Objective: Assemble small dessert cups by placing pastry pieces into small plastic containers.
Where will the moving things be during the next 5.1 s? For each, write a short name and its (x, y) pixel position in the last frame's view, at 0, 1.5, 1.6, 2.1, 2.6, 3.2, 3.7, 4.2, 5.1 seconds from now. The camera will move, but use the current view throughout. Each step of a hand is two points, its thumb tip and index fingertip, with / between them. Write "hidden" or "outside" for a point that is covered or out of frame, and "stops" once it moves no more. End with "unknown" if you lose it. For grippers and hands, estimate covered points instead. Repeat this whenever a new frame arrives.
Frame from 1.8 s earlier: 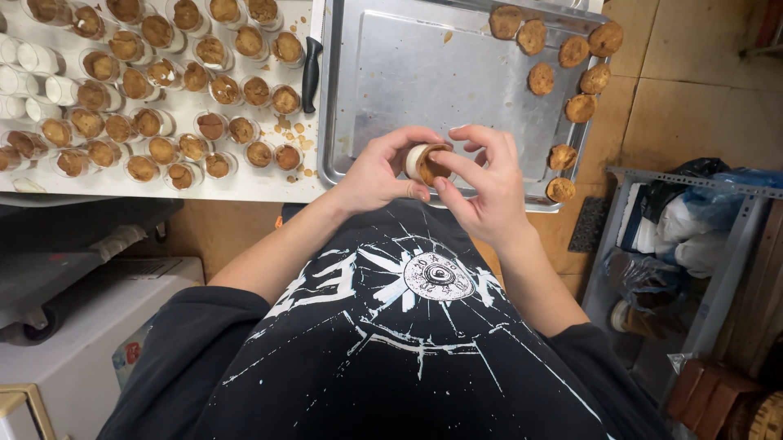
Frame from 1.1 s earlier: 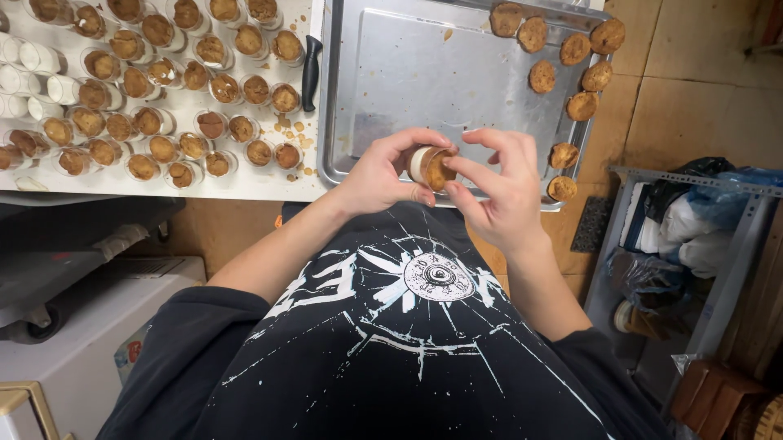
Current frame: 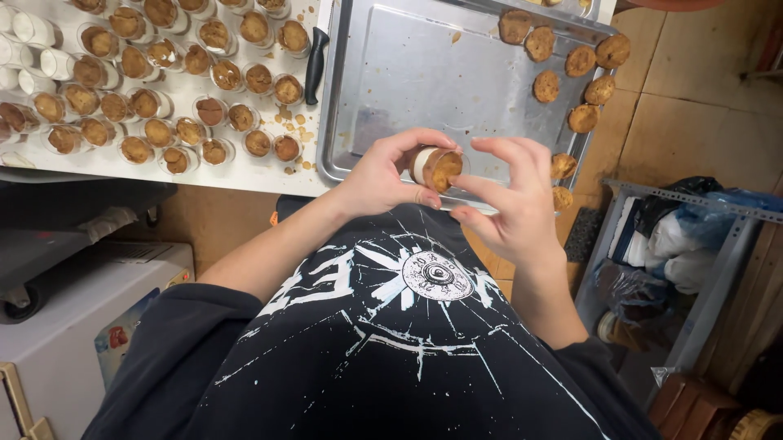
clear plastic dessert cup: (437, 167) (302, 178) (217, 149) (71, 31) (143, 35) stops
clear plastic dessert cup: (33, 29) hidden hidden hidden (91, 34) (116, 23) (243, 37) (366, 111) (344, 137)
round brown pastry piece: (515, 27) (515, 27) (515, 27) (515, 27) (515, 27) (515, 27) (515, 27) (524, 39) (352, 134)
left hand: (438, 206)/(453, 146) (363, 193)/(336, 132) (302, 158)/(270, 114) (178, 60)/(137, 22) (180, 64)/(136, 33) (150, 55)/(106, 33) (198, 51)/(221, 19) (368, 183)/(354, 128) (395, 170)/(389, 122)
right hand: (448, 211)/(458, 176) (373, 196)/(363, 157) (374, 183)/(370, 145) (364, 183)/(368, 152) (354, 186)/(363, 155) (409, 175)/(419, 145) (530, 95)/(539, 92) (509, 55)/(533, 51) (391, 156)/(397, 147)

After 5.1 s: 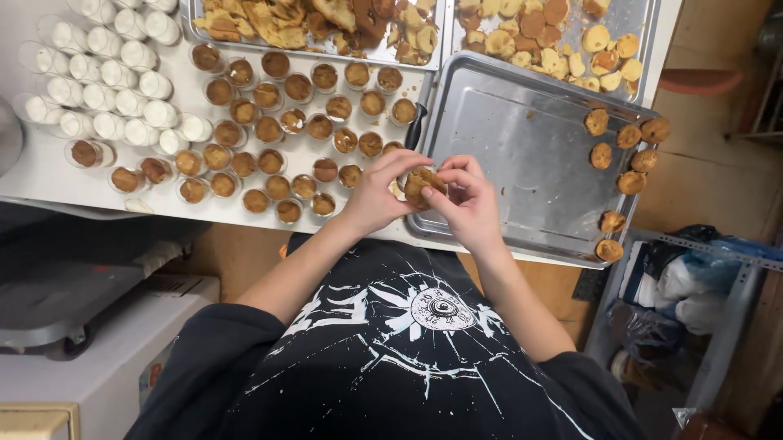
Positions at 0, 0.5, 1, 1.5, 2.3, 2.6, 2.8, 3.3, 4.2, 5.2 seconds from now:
clear plastic dessert cup: (416, 187) (417, 188) (414, 189) (411, 187) (419, 196) (417, 193) (417, 190) (415, 203) (415, 202) (416, 194)
round brown pastry piece: (425, 186) (423, 189) (418, 191) (408, 190) (413, 200) (408, 197) (407, 194) (406, 207) (408, 203) (411, 194)
left hand: (431, 206)/(428, 163) (427, 213)/(425, 164) (430, 215)/(424, 159) (428, 212)/(418, 158) (428, 224)/(424, 173) (427, 218)/(426, 171) (423, 218)/(429, 172) (425, 233)/(424, 188) (428, 229)/(426, 182) (432, 221)/(426, 174)
right hand: (426, 192)/(432, 184) (424, 191)/(436, 176) (430, 187)/(437, 175) (432, 189)/(435, 182) (440, 219)/(439, 213) (437, 221)/(438, 206) (432, 222)/(435, 204) (417, 240)/(419, 218) (418, 228)/(427, 196) (431, 228)/(441, 199)

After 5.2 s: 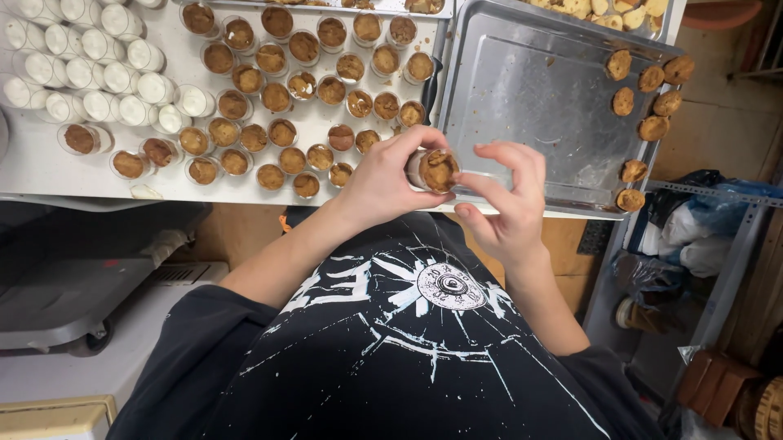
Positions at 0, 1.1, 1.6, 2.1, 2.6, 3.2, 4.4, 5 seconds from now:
clear plastic dessert cup: (432, 170) (433, 173) (435, 175) (432, 177) (411, 160) (119, 48) (165, 47) (165, 47)
clear plastic dessert cup: (196, 100) (196, 100) (196, 100) (196, 100) (196, 100) (196, 100) (190, 96) (398, 135)
round brown pastry piece: (437, 170) (438, 174) (441, 175) (437, 177) (414, 160) (120, 46) (165, 47) (165, 47)
left hand: (449, 198)/(442, 147) (451, 198)/(446, 149) (454, 203)/(450, 153) (448, 204)/(447, 155) (439, 184)/(427, 134) (182, 51)/(146, 21) (205, 115)/(157, 71) (371, 147)/(363, 100)
right hand: (449, 206)/(459, 175) (433, 223)/(444, 179) (436, 232)/(444, 186) (442, 221)/(456, 180) (456, 215)/(472, 176) (457, 220)/(459, 196) (469, 211)/(472, 190) (592, 202)/(591, 203)

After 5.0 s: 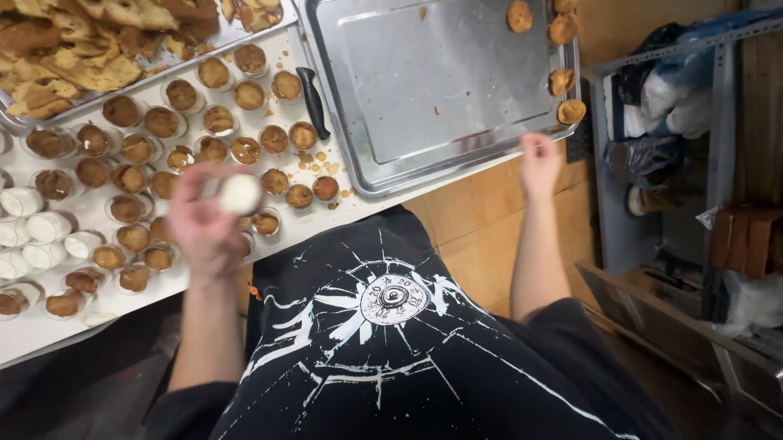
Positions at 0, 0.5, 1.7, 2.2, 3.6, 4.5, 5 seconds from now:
clear plastic dessert cup: (239, 194) (319, 204) (331, 208) (334, 222) stops
round brown pastry piece: (570, 111) (551, 120) (327, 212) (334, 227) stops
left hand: (235, 207)/(215, 165) (329, 222)/(305, 182) (361, 226)/(329, 175) (366, 236)/(336, 187) (371, 233)/(348, 180) (369, 230)/(347, 177) (370, 232)/(348, 186)
right hand: (524, 138)/(524, 138) (548, 124)/(563, 122) (356, 227)/(347, 200) (362, 228)/(352, 223) (378, 276)/(353, 210) (391, 269)/(374, 214) (393, 278)/(375, 217)

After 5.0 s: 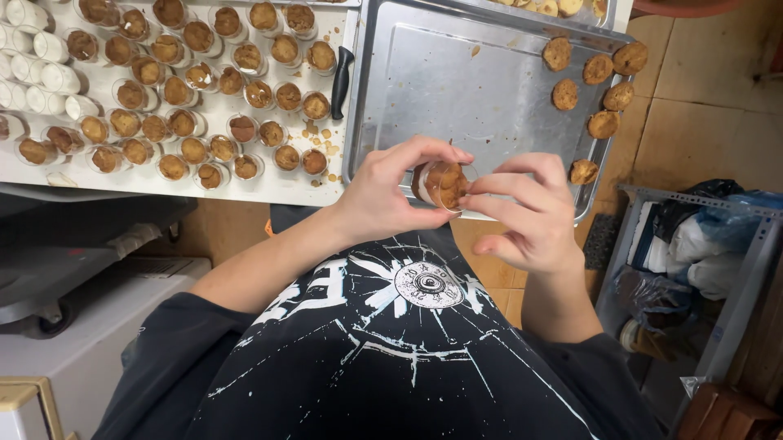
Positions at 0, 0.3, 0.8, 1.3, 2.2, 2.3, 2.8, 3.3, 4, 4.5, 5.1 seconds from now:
clear plastic dessert cup: (438, 183) (437, 183) (432, 185) (419, 181) (403, 164) (396, 161) (273, 129) (287, 124) (301, 127) stops
clear plastic dessert cup: (81, 108) (81, 108) (81, 108) (81, 108) (81, 108) (81, 108) (81, 108) (81, 108) (81, 108) (224, 101) (517, 142)
round brown pastry piece: (445, 185) (444, 184) (439, 186) (425, 180) (408, 163) (401, 162) (275, 128) (288, 124) (301, 127) stops
round brown pastry piece: (584, 171) (584, 171) (584, 171) (584, 171) (584, 171) (584, 171) (584, 171) (584, 171) (584, 171) (584, 171) (654, 179)
left hand: (450, 211)/(455, 158) (451, 212)/(455, 158) (452, 210)/(453, 157) (442, 203)/(439, 153) (430, 191)/(425, 140) (424, 190)/(417, 137) (317, 140)/(280, 94) (317, 144)/(299, 107) (184, 116)/(99, 97) (211, 129)/(145, 92) (413, 156)/(410, 128)
right hand: (461, 258)/(463, 199) (455, 249)/(462, 192) (445, 250)/(454, 187) (440, 243)/(448, 190) (423, 232)/(434, 159) (422, 234)/(430, 161) (448, 205)/(457, 165) (431, 227)/(440, 189) (435, 212)/(438, 181) (591, 190)/(592, 184) (623, 186)/(642, 177)

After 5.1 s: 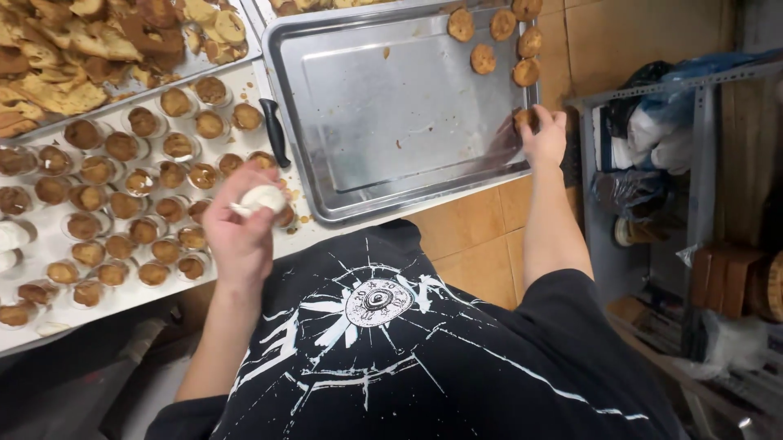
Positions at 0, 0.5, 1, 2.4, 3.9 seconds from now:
clear plastic dessert cup: (261, 203) (254, 237) (249, 238) (275, 236) (274, 254)
round brown pastry piece: (524, 120) (508, 119) (494, 133) (321, 202) (313, 231)
left hand: (264, 207)/(259, 176) (322, 226)/(297, 179) (338, 225)/(307, 181) (346, 214)/(326, 178) (353, 235)/(336, 190)
right hand: (527, 123)/(540, 107) (516, 122)/(507, 107) (498, 139)/(507, 127) (333, 202)/(331, 179) (350, 235)/(307, 229)

